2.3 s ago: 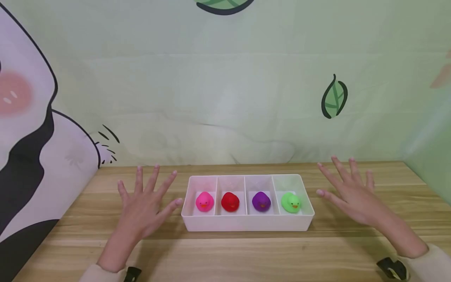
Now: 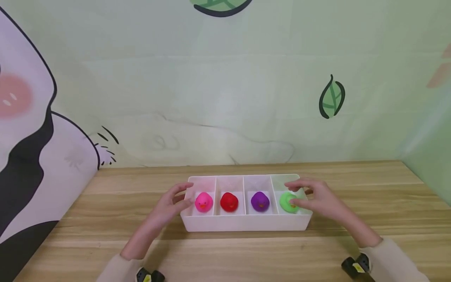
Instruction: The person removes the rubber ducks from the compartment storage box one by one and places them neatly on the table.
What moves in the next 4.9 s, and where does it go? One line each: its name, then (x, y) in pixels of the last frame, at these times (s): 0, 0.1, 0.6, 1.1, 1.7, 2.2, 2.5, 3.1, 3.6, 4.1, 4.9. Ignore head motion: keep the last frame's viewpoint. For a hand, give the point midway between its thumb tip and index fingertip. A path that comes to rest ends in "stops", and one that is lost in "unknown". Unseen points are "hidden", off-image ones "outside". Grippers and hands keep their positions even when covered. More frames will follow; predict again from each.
green rubber duck: (289, 203) (289, 203) (289, 203) (289, 202) (289, 198) (299, 192) (311, 193) (329, 214) (328, 230) (324, 236) (323, 237)
right hand: (280, 189) (279, 191) (279, 195) (282, 198) (282, 193) (293, 189) (305, 188) (322, 208) (318, 223) (314, 229) (312, 233)

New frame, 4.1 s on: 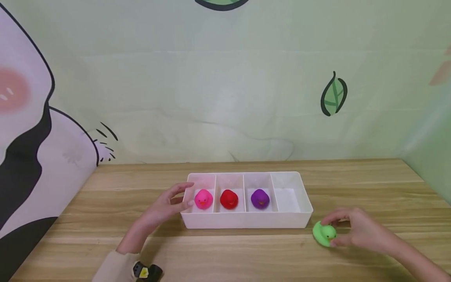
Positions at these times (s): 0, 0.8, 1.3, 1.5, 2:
right hand: (314, 227) (312, 231) (314, 211) (305, 203) (274, 193)

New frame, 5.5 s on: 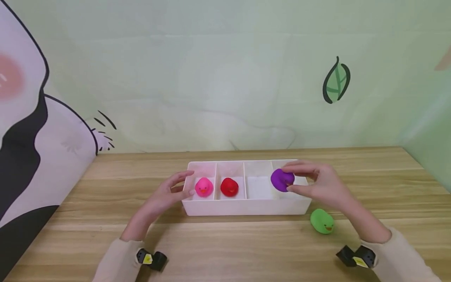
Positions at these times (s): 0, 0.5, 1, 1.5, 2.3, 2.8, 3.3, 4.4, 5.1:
purple rubber duck: (283, 180) (311, 186) (337, 196) (348, 212) (351, 222) stops
right hand: (277, 177) (305, 180) (329, 190) (340, 205) (340, 215) (338, 219) (337, 217) (277, 184) (239, 179)

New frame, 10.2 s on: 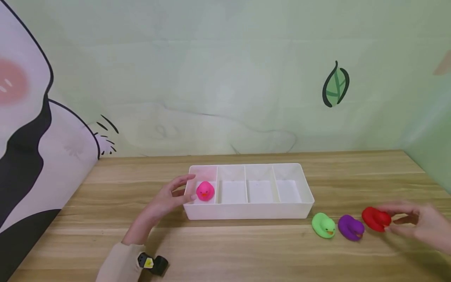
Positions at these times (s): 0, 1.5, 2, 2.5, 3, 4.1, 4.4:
right hand: (365, 211) (363, 214) (334, 202) (296, 196) (261, 193) (206, 184) (201, 182)

